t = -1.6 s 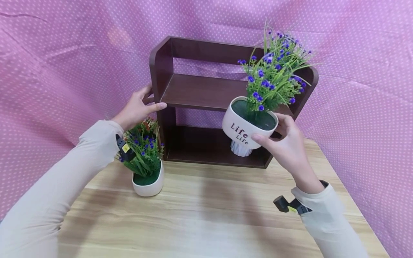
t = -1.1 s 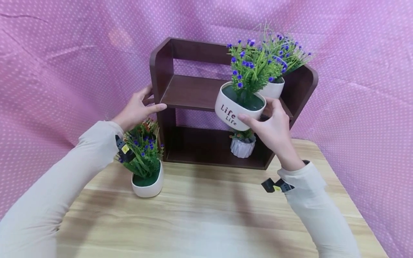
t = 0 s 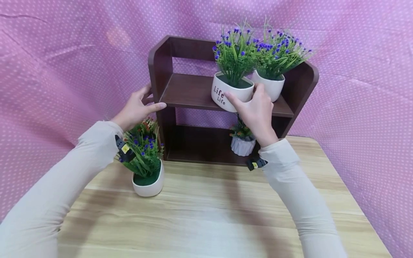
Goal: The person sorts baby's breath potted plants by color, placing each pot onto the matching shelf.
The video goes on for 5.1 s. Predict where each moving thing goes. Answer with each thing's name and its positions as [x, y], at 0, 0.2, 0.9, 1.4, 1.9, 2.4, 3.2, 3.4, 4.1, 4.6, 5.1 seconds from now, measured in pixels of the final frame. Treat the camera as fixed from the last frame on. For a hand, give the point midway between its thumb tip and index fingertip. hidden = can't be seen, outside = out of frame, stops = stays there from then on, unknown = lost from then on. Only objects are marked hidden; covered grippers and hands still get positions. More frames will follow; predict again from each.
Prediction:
purple baby's breath in white pot: [234, 79] [233, 78] [231, 78] [221, 77] [209, 75] [203, 72] [212, 69] [219, 68] [227, 67] stops
right hand: [236, 91] [235, 90] [239, 90] [226, 90] [212, 88] [205, 84] [212, 81] [219, 80] [224, 79] stops

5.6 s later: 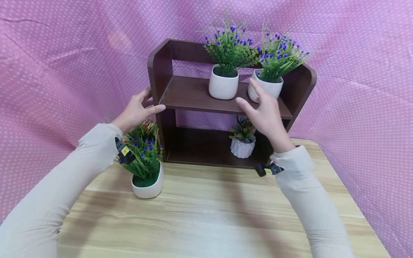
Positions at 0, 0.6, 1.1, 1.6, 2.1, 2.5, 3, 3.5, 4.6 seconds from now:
right hand: [240, 89] [296, 111] [295, 117] [288, 113] [284, 108] stops

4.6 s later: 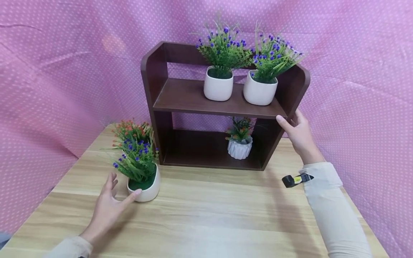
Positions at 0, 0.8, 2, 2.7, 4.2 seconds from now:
purple baby's breath in white pot: [141, 172] [141, 171] [136, 176] [139, 174] [157, 105]
left hand: [122, 180] [138, 180] [131, 185] [132, 184] [151, 125]

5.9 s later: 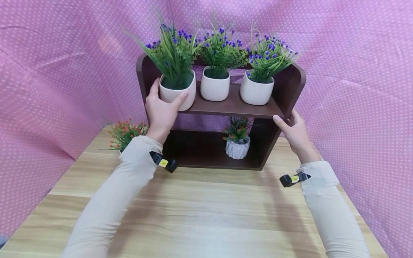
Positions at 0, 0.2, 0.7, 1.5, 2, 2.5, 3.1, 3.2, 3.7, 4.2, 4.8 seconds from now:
left hand: [171, 84] [170, 83] [169, 81] [166, 84] [165, 85] [167, 81] [167, 80] [167, 80] [170, 81] [175, 90] [154, 114]

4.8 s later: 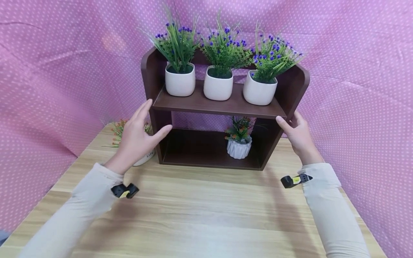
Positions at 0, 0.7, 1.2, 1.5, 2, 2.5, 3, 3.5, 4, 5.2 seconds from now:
orange baby's breath in white Life pot: [137, 144] [137, 144] [137, 144] [137, 144] [137, 144] [139, 144] [138, 143] [137, 143] [131, 145] [127, 153]
left hand: [158, 112] [114, 133] [97, 144] [100, 150] [116, 154] [127, 151] [129, 151] [131, 150] [125, 150] [114, 161]

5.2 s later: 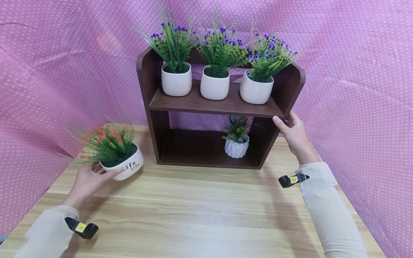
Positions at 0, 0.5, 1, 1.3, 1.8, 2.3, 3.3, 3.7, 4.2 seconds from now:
orange baby's breath in white Life pot: [117, 153] [124, 166] [140, 170] [149, 172] [172, 171] [185, 160] [189, 142] [190, 141] [191, 139]
left hand: [111, 162] [117, 170] [131, 173] [140, 175] [163, 177] [176, 167] [181, 146] [181, 144] [180, 142]

